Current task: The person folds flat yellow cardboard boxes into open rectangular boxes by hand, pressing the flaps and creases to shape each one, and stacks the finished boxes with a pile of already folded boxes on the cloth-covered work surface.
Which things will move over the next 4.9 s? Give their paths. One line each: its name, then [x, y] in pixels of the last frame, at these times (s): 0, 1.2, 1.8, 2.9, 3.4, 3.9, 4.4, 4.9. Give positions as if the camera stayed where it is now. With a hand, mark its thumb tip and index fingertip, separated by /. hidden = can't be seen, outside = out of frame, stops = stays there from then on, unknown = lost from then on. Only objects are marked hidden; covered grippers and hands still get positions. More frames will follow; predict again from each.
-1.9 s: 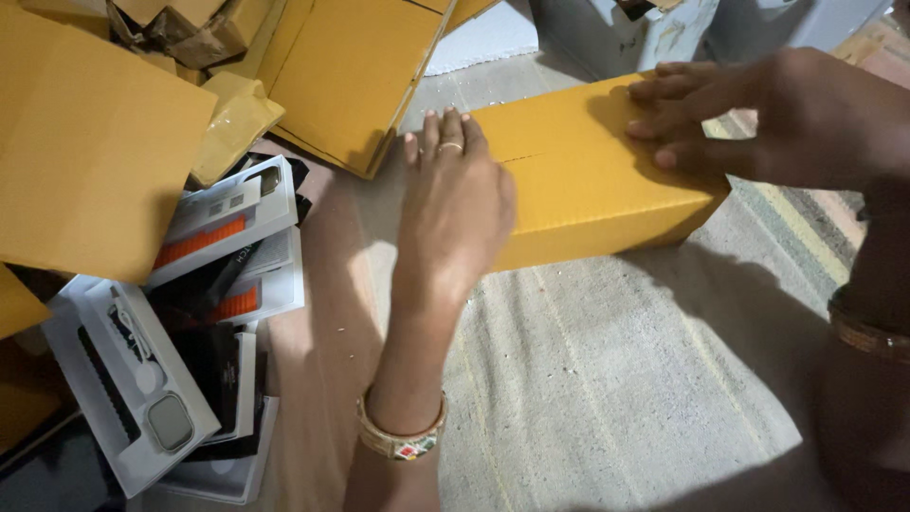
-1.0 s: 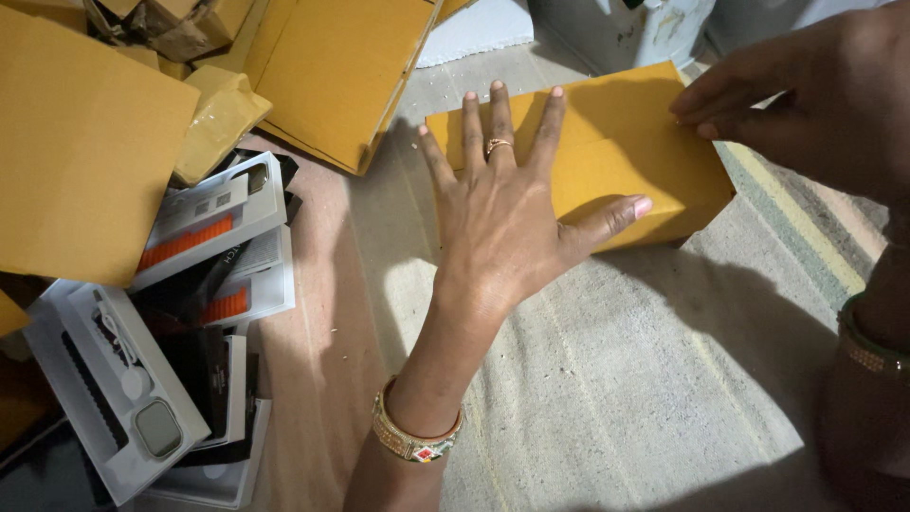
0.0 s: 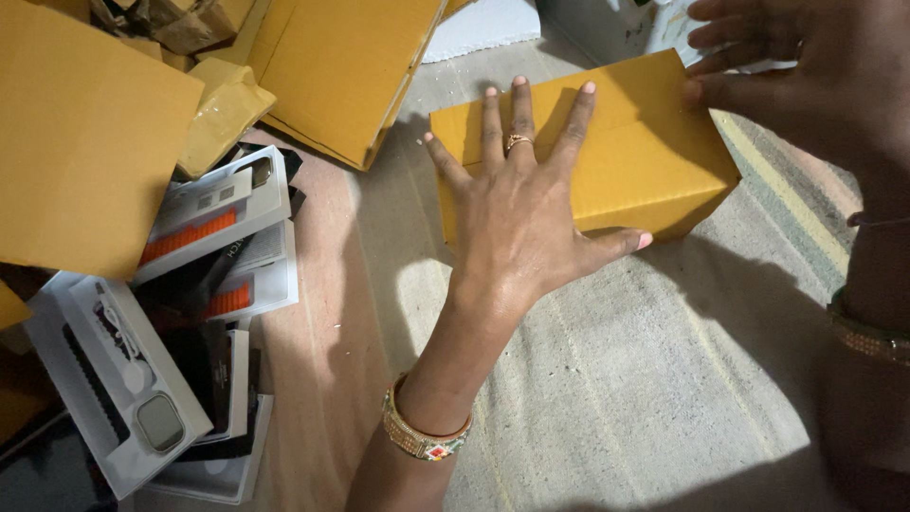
left hand: [642, 243]/[585, 89] [630, 247]/[587, 85] [645, 255]/[565, 80] [489, 126]/[427, 87] [484, 128]/[480, 86] [553, 143]/[528, 82] [571, 149]/[534, 85] [528, 134]/[454, 91]
right hand: [690, 90]/[705, 17] [651, 120]/[646, 50] [596, 159]/[591, 85] [648, 103]/[660, 35] [646, 104]/[634, 52] [603, 135]/[585, 74] [584, 146]/[579, 72] [652, 108]/[678, 42]

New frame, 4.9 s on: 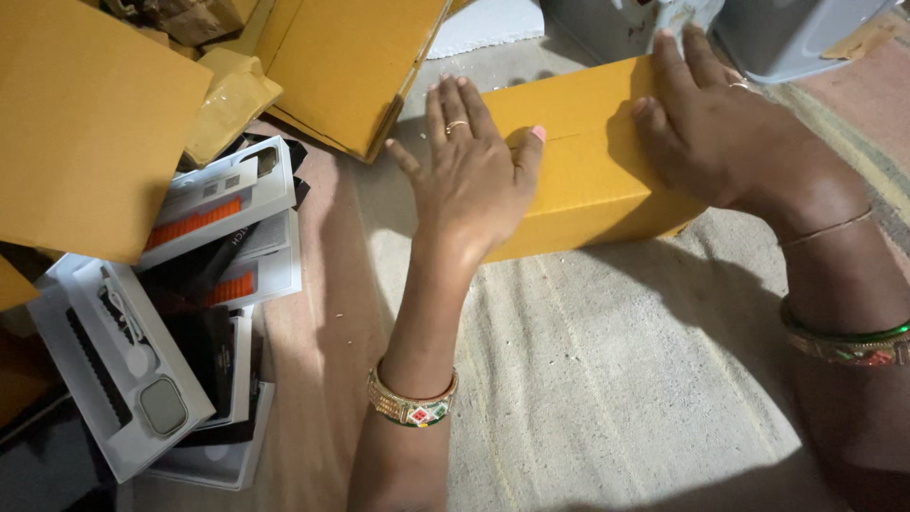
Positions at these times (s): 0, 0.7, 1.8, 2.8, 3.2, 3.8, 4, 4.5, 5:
yellow cardboard box: [586, 158] [583, 157] [581, 158] [555, 146] [559, 166] stops
left hand: [531, 128]/[459, 85] [560, 141]/[521, 82] [478, 141]/[471, 145] [480, 232]/[483, 175] [493, 285]/[511, 222] [496, 237]/[502, 226] [488, 231]/[502, 228] [488, 227]/[505, 238] [486, 226]/[497, 250]
right hand: [652, 104]/[678, 41] [571, 161]/[552, 94] [661, 100]/[691, 32] [666, 168]/[616, 114] [687, 199]/[619, 151] [682, 171]/[635, 157] [706, 145]/[686, 147] [708, 126]/[700, 128] [712, 88]/[690, 112]

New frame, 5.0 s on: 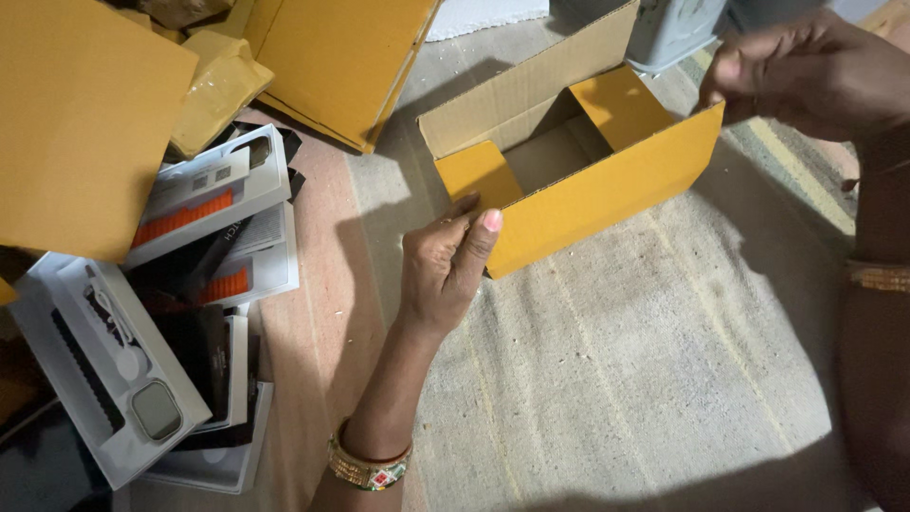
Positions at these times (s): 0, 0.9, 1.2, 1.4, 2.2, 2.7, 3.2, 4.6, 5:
yellow cardboard box: [566, 145] [568, 169] [566, 173] [567, 173] [572, 171] [570, 172] [568, 173] [562, 175] [562, 168]
left hand: [491, 217]/[502, 241] [475, 192]/[431, 147] [459, 190]/[453, 173] [454, 195]/[453, 188] [451, 196]/[445, 177] [456, 202]/[452, 188] [458, 205]/[442, 183] [458, 218]/[437, 172] [466, 221]/[433, 155]
right hand: [727, 67]/[704, 94] [648, 135]/[631, 71] [647, 139]/[632, 94] [647, 143]/[633, 100] [643, 147]/[643, 108] [643, 144]/[643, 112] [635, 137]/[626, 81] [640, 123]/[650, 90] [647, 103]/[637, 90]

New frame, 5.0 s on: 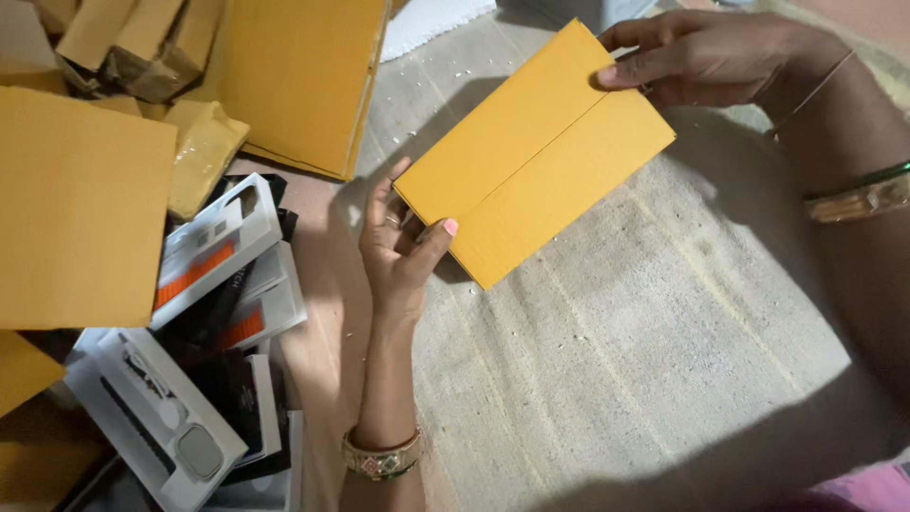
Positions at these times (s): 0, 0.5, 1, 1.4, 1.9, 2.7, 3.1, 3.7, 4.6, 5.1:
yellow cardboard box: [532, 152] [523, 131] [514, 104] [507, 111] [515, 108] [521, 105] [528, 99] [525, 99] [531, 102] [524, 95]
left hand: [449, 223]/[406, 167] [448, 217]/[388, 157] [578, 165]/[473, 53] [618, 124]/outside [611, 140]/[494, 20] [457, 129]/[397, 106] [478, 149]/[406, 98] [458, 148]/[414, 106] [470, 150]/[410, 103] [502, 146]/[376, 94]
right hand: [599, 71]/[595, 57] [572, 32]/[554, 31] [577, 11]/outside [591, 3]/outside [584, 6]/outside outside outside [462, 160]/[427, 95] outside outside

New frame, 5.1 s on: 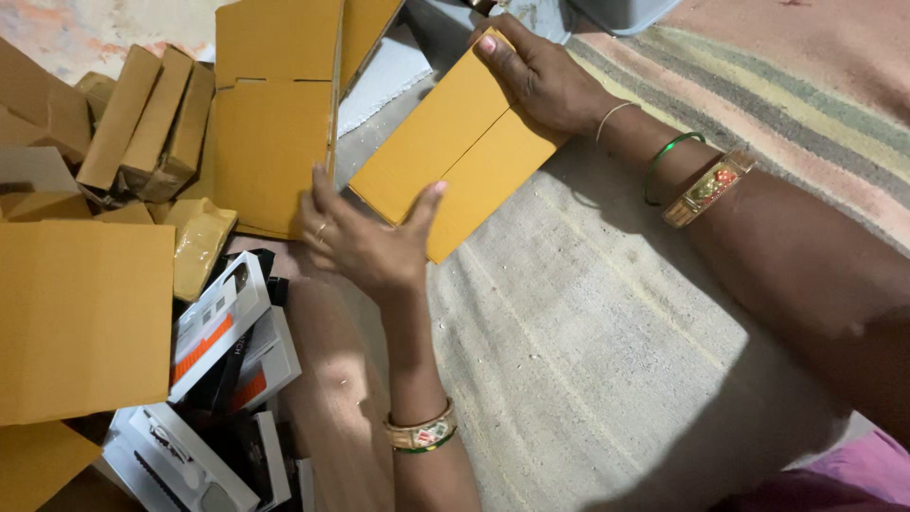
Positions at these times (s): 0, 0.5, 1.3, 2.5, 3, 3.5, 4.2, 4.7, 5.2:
left hand: [448, 191]/[329, 169] [556, 147]/[483, 27] [560, 149]/[468, 40] [410, 197]/[392, 175] [407, 194]/[398, 170] [404, 194]/[393, 171] [407, 202]/[396, 177] [423, 193]/[359, 174] [569, 151]/[489, 29]
right hand: [484, 45]/[474, 43] [498, 39]/[479, 19] [499, 44]/[476, 46] [514, 46]/[517, 63] [463, 106]/[462, 82] [418, 197]/[384, 141] [511, 45]/[513, 44] [519, 48]/[518, 59] [514, 32]/[494, 38]

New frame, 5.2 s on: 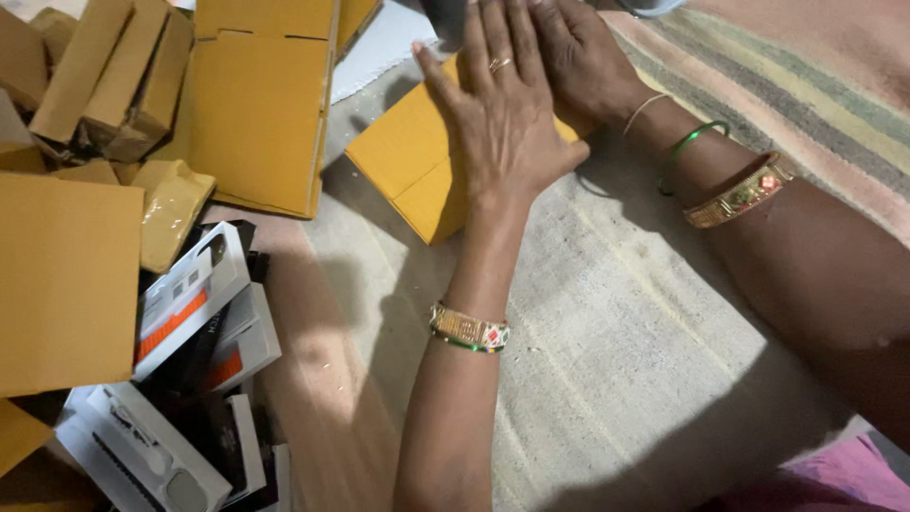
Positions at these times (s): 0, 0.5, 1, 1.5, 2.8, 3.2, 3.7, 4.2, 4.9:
left hand: [577, 137]/outside [576, 129]/[511, 1] [523, 177]/[428, 63] [474, 216]/[361, 126] [569, 146]/[468, 26] [523, 188]/[392, 96] [412, 180]/[402, 159] stops
right hand: [533, 2]/[508, 8] [532, 3]/[509, 15] outside/[504, 26] [523, 3]/[511, 25] outside/[502, 24] [518, 2]/[511, 20] [534, 2]/[507, 28] [494, 36]/[511, 41] [441, 135]/[433, 41]

